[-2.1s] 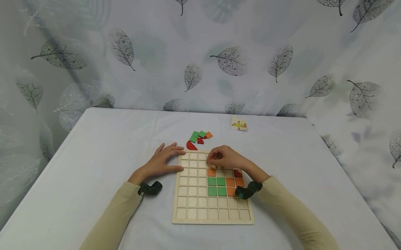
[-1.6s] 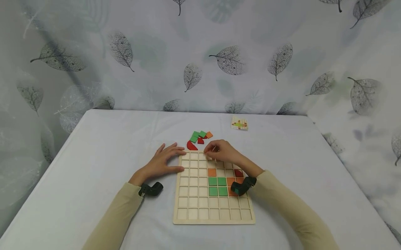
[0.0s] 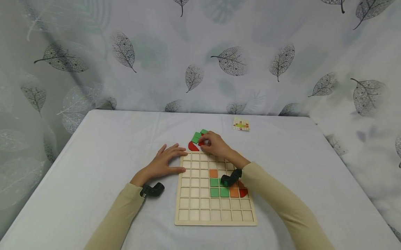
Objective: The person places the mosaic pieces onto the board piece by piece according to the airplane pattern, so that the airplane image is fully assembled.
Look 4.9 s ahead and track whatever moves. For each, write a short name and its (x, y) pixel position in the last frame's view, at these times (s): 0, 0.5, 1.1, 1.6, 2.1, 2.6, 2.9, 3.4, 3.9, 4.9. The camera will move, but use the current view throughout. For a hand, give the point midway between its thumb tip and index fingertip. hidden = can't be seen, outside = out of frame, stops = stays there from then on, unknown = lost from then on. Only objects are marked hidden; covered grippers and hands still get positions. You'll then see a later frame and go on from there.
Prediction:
red quarter-circle tile: (202, 143) (204, 144) (206, 147) (209, 152) (212, 161) (214, 163) stops
right hand: (202, 145) (203, 146) (206, 148) (210, 153) (212, 162) (214, 165) (213, 165) (215, 166) (216, 167) (211, 152)

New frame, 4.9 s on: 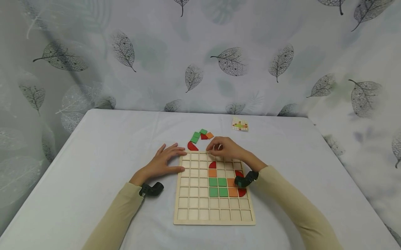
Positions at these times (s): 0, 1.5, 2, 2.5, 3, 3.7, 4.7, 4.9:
orange square tile: (210, 135) (211, 140) (212, 142) (212, 146) (213, 149) (212, 159) (213, 169) (213, 170)
right hand: (210, 152) (212, 140) (213, 142) (213, 146) (214, 150) (213, 160) (214, 170) (214, 172)

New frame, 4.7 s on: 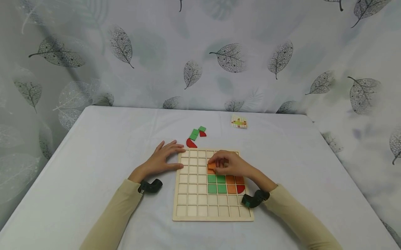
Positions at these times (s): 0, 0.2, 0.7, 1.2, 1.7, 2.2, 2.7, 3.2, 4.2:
orange square tile: (212, 166) (212, 168) (212, 173) (214, 178) (215, 186) (214, 197) stops
right hand: (213, 167) (213, 169) (214, 174) (215, 179) (216, 188) (217, 198) (215, 202) (216, 198) (207, 181)

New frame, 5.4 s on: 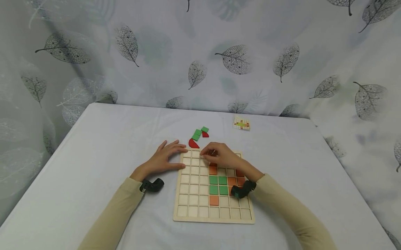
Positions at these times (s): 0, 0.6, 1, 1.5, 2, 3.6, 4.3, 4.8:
red quarter-circle tile: (195, 145) (195, 145) (195, 145) (195, 145) (196, 146) (202, 152) (204, 162) (207, 167)
right hand: (204, 156) (203, 148) (199, 147) (198, 146) (200, 144) (205, 149) (208, 158) (209, 164)

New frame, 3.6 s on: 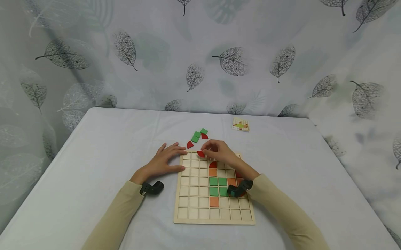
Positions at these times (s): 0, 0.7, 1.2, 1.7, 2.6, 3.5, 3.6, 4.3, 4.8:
red quarter-circle tile: (201, 153) (203, 163) (206, 168) (207, 172) (210, 181) (213, 189) (213, 190) (215, 202) (216, 207)
right hand: (204, 151) (207, 160) (209, 165) (210, 169) (212, 179) (217, 187) (217, 188) (218, 200) (218, 205)

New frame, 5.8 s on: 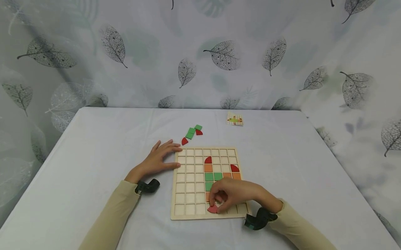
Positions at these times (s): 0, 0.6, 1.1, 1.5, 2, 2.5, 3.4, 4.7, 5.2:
right hand: (216, 209) (216, 211) (215, 209) (214, 209) (213, 211) (213, 201) (210, 180) (204, 151) (201, 142)

